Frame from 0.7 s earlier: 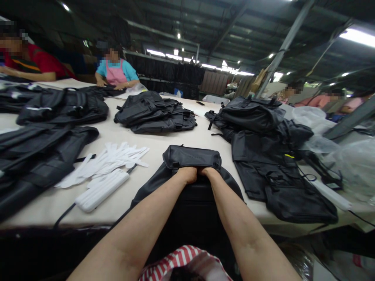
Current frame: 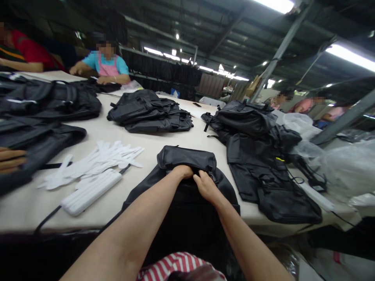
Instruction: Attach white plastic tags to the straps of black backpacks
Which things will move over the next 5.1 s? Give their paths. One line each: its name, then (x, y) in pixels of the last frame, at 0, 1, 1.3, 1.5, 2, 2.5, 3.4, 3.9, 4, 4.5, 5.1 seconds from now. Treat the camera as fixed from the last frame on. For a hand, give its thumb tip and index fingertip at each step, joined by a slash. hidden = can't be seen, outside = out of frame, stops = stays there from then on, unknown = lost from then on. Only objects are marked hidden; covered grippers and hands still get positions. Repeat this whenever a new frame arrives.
black backpack: (185, 203) (182, 206) (181, 207) (185, 209) (185, 210) (185, 213) (186, 182) (179, 184) stops

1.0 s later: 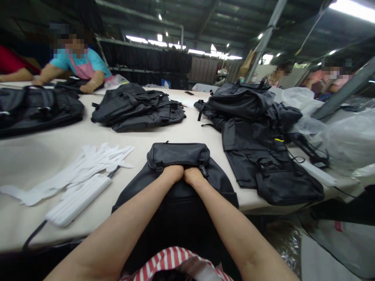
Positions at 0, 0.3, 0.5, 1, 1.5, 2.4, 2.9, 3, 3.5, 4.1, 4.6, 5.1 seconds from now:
black backpack: (175, 203) (174, 205) (175, 208) (176, 208) (178, 211) (176, 179) (167, 183) (166, 182) (160, 183) (162, 183) (164, 179) (168, 177)

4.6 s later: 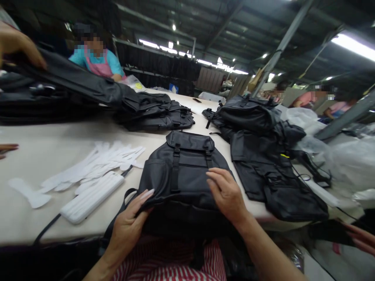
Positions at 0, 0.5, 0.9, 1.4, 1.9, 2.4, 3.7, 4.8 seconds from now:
black backpack: (186, 183) (188, 181) (186, 181) (187, 183) (192, 187) (190, 190) (157, 151) (196, 193)
left hand: (151, 206)/(153, 193) (149, 205)/(149, 193) (162, 203)/(156, 180) (175, 197)/(180, 197) (170, 218)/(183, 215) (174, 241)/(179, 227) (147, 195)/(162, 191) (157, 199)/(153, 188)
right hand: (212, 182)/(206, 175) (209, 222)/(202, 190) (213, 194)/(211, 188) (235, 213)/(224, 201) (233, 223)/(221, 212) (227, 239)/(221, 218) (195, 33)/(191, 66) (234, 180)/(234, 176)

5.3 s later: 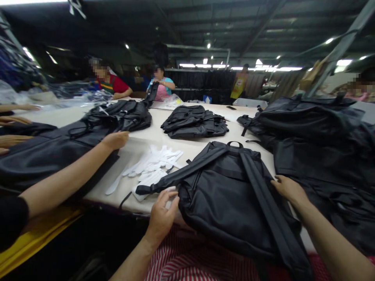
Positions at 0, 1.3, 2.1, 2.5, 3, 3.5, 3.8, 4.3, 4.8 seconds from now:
black backpack: (230, 199) (231, 195) (238, 203) (238, 206) (236, 206) (233, 204) stops
left hand: (175, 197)/(177, 193) (165, 207)/(167, 191) (202, 203)/(211, 201) (216, 189)/(218, 191) (215, 180)/(213, 176) (193, 176)/(207, 175) (201, 172)/(209, 178) (208, 168)/(216, 176) (208, 167)/(214, 170)
right hand: (271, 180)/(274, 177) (192, 210)/(193, 193) (221, 214)/(220, 192) (232, 184)/(224, 182) (220, 167)/(212, 163) (211, 168)/(205, 164) (216, 172)/(207, 166) (208, 161)/(204, 168) (220, 156)/(216, 164)

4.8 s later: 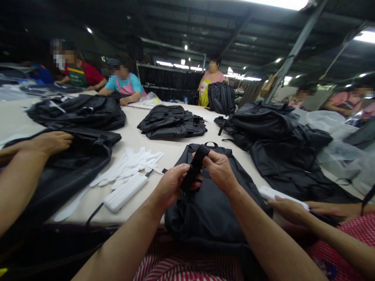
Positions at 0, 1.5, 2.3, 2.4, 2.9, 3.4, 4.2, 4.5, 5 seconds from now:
left hand: (190, 166)/(196, 169) (196, 165)/(194, 166) (190, 161)/(189, 161) (191, 161)/(190, 162) (196, 158)/(194, 159) (199, 161)/(197, 162) (201, 177)/(198, 161) (197, 182)/(196, 169) (171, 184)/(170, 188)
right hand: (201, 155)/(198, 163) (205, 168)/(204, 174) (180, 196)/(181, 209) (179, 201)/(181, 215) (177, 205)/(182, 215) (175, 206)/(180, 213) (201, 171)/(198, 163) (212, 162)/(207, 147) (260, 200)/(256, 186)

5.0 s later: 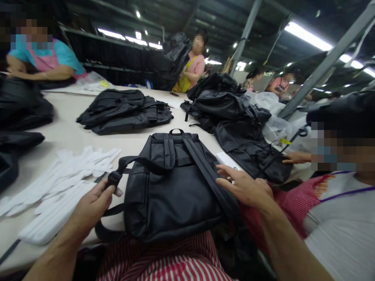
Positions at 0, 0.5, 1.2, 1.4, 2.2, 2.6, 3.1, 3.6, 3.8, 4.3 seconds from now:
black backpack: (175, 186) (182, 186) (192, 186) (187, 184) (193, 187) (192, 185) (190, 184) (190, 186) (189, 185) (194, 185)
left hand: (123, 187)/(124, 192) (146, 200)/(136, 179) unknown
right hand: (218, 179)/(215, 166) (230, 211)/(225, 191) (198, 174)/(191, 176) (203, 167)/(196, 168) (219, 147)/(215, 152) (223, 151)/(216, 155) (224, 160)/(216, 162) (225, 158)/(217, 160) (220, 158)/(213, 157) (221, 152)/(216, 156)

